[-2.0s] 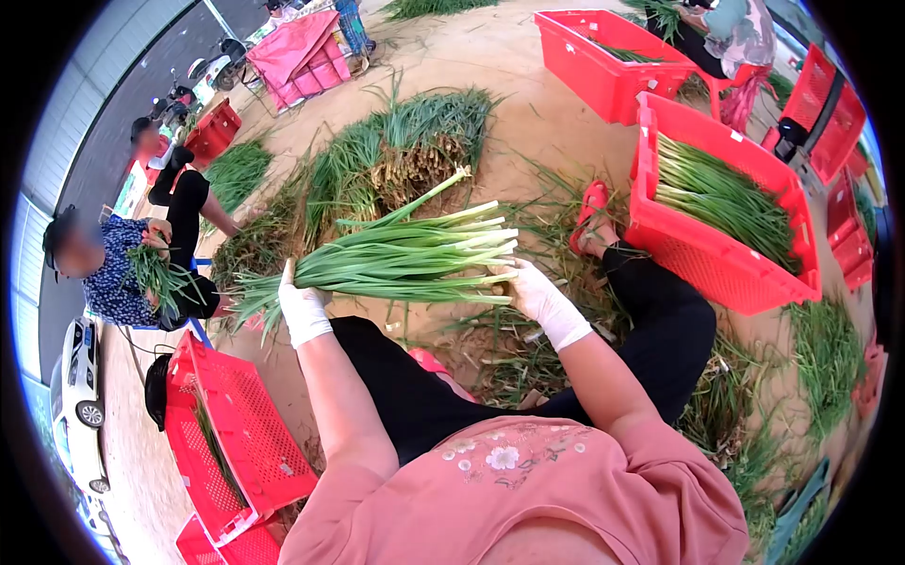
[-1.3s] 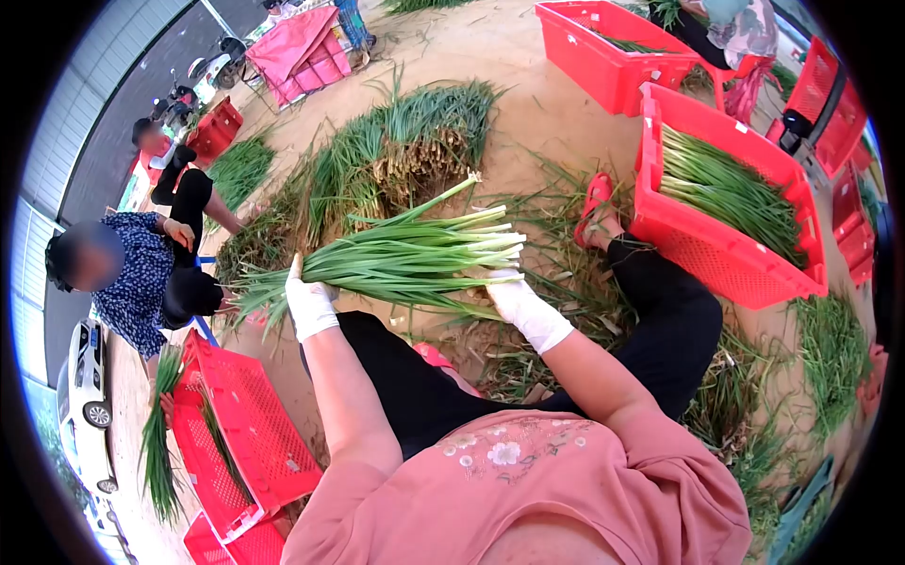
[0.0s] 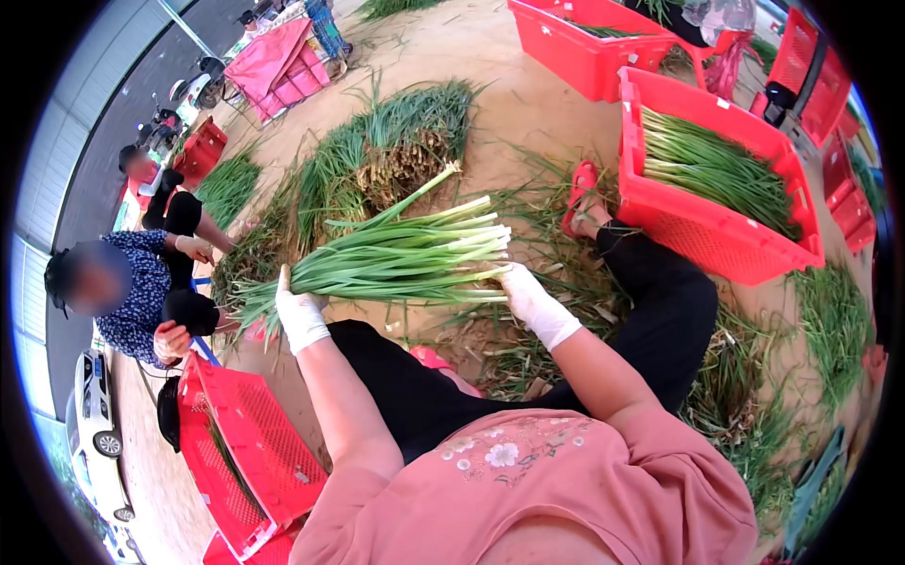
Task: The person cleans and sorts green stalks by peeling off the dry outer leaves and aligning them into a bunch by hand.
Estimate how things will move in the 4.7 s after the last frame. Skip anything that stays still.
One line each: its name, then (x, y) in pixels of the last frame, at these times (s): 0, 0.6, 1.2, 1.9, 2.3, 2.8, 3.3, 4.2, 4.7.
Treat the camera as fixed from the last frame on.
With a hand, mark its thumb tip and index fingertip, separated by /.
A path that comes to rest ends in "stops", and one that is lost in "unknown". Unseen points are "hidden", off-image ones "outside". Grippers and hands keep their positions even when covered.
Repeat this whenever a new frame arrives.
bunch of green stalks: (379, 263) (396, 239) (373, 224) (346, 236) (339, 240) (349, 241) (370, 253) (338, 258) (338, 261)
left hand: (284, 266)/(294, 264) (292, 218)/(304, 218) (267, 168)/(278, 173) (229, 190)/(243, 191) (229, 195)/(247, 191) (278, 193)/(285, 188) (299, 208)/(305, 201) (260, 235)/(266, 232) (260, 242)/(265, 238)
right hand: (484, 265)/(479, 262) (521, 238)/(522, 230) (622, 202)/(616, 205) (607, 224)/(609, 214) (482, 287)/(475, 275) (460, 267)/(461, 265) (463, 296)/(457, 291) (496, 247)/(490, 264) (495, 250)/(491, 269)

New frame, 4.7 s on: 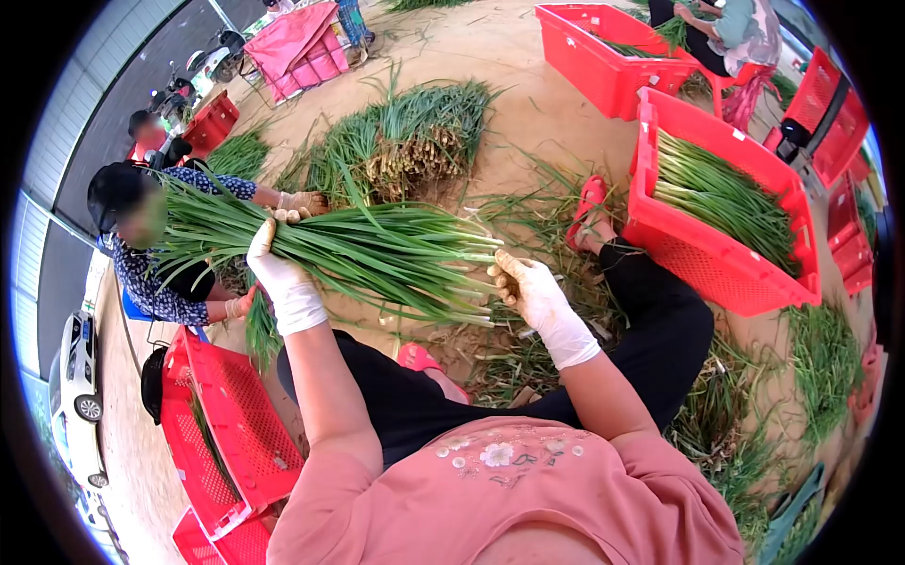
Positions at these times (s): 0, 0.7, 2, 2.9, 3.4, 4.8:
bunch of green stalks: (344, 249) (338, 252) (368, 268) (381, 290) (379, 288) (510, 247)
left hand: (266, 221)/(271, 217) (259, 221)/(266, 218) (277, 221)/(292, 224) (298, 251)/(306, 251) (299, 249)/(307, 252) (557, 154)/(543, 153)
right hand: (502, 255)/(496, 274) (505, 286)/(502, 273) (476, 282)/(467, 276) (487, 298)/(479, 290) (534, 299)/(538, 293) (533, 229)/(501, 229)

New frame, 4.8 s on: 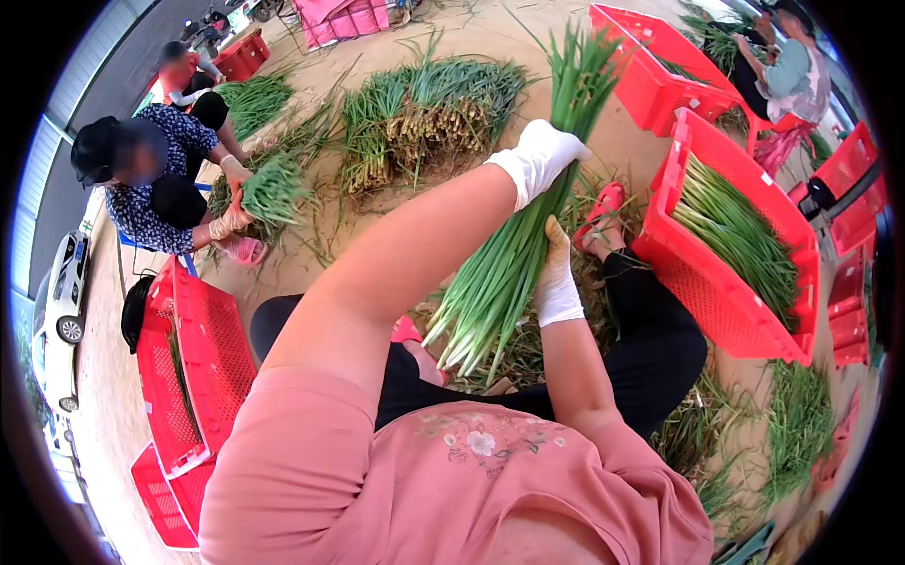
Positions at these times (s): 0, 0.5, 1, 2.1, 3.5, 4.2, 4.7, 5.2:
bunch of green stalks: (520, 233) (557, 238) (480, 239) (494, 242) stops
left hand: (588, 150)/(573, 146) (512, 325)/(478, 263) (477, 308)/(492, 304) (487, 335)/(471, 310) (487, 309)/(494, 306) (485, 320)/(496, 314) (475, 316)/(490, 309) (479, 316)/(493, 311)
right hand: (548, 220)/(515, 213) (596, 215)/(560, 196) (500, 241)/(495, 250) (476, 292)/(470, 294) (518, 279)/(542, 276) (517, 263)/(515, 264) (495, 301)/(504, 298) (500, 300)/(507, 305)

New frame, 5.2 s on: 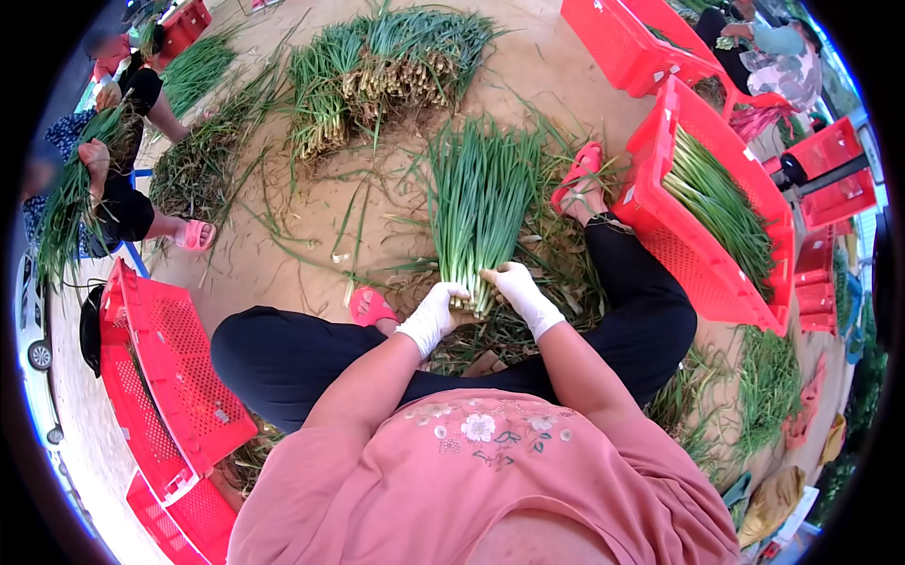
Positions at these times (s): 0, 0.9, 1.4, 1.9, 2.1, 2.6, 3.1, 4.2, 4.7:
right hand: (483, 273)/(490, 277) (479, 247)/(491, 228) (478, 204)/(482, 197) (610, 157)/(608, 158) (521, 236)/(515, 249) (499, 257)/(480, 265) (477, 274)/(465, 281) (486, 242)/(485, 235) (523, 239)/(504, 252)

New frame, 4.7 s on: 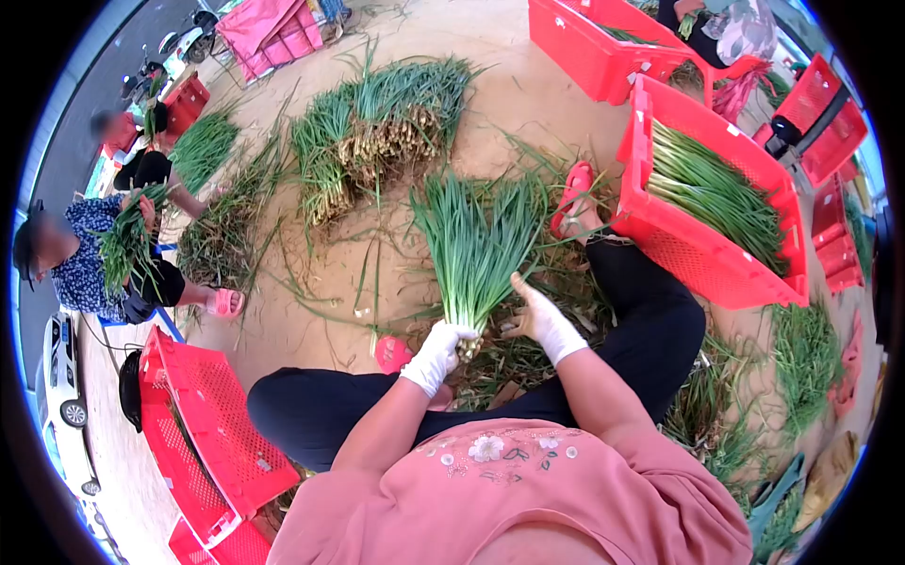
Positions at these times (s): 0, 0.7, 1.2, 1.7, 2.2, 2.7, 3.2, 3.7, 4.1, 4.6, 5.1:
bunch of green stalks: (474, 257) (475, 248) (465, 226) (445, 200) (445, 210) (459, 202) (459, 218) (410, 234) (356, 197) (393, 181) (393, 222)
left hand: (473, 337)/(476, 325) (457, 337)/(463, 305) (441, 351)/(443, 310) (408, 351)/(417, 302) (408, 355)/(414, 311) (402, 368)/(409, 315) (395, 382)/(399, 332) (336, 394)/(342, 335) (341, 302)/(365, 269) (376, 294)/(401, 269) (396, 282)/(405, 266)
right hand: (516, 271)/(505, 285) (539, 237)/(525, 243) (488, 236)/(493, 233) (495, 215)/(501, 200) (622, 197)/(620, 202) (509, 181)/(511, 178) (537, 186)/(536, 176) (612, 212)/(606, 215) (475, 376)/(486, 353) (463, 285)/(460, 283) (509, 289)/(519, 283)

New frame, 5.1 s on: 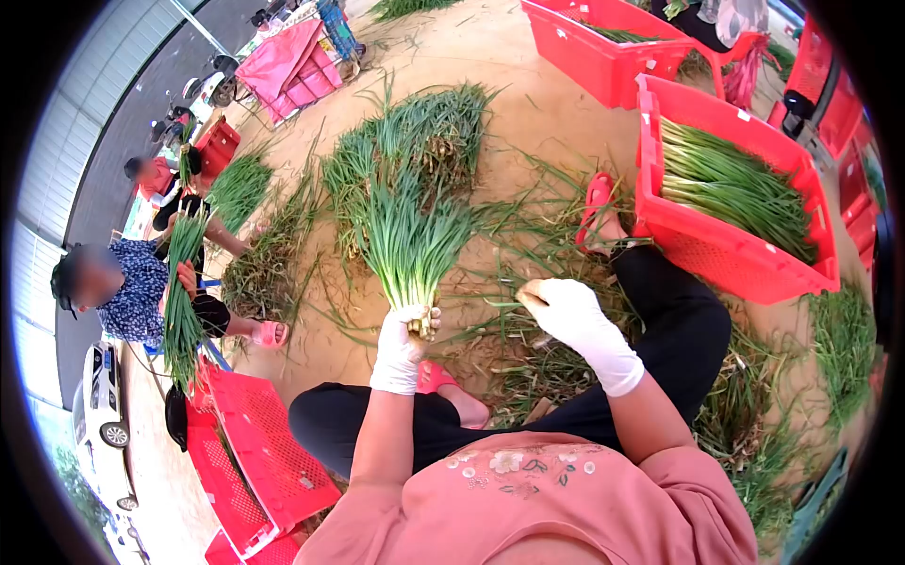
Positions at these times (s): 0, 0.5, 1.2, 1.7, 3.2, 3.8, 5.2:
bunch of green stalks: (413, 254) (442, 238) (476, 234) (514, 216) (486, 220) (505, 229) (537, 239)
left hand: (419, 308)/(428, 293) (448, 326)/(448, 303) (447, 343)/(421, 278) (526, 375)/(454, 303) (513, 310)/(514, 283) (517, 315)/(521, 292) (529, 324)/(533, 304)
right hand: (522, 309)/(533, 302) (462, 308)/(469, 301) (475, 272)/(438, 276) (506, 279)/(489, 269) (514, 287)/(506, 268) (594, 215)/(592, 213) (617, 178)/(612, 174)

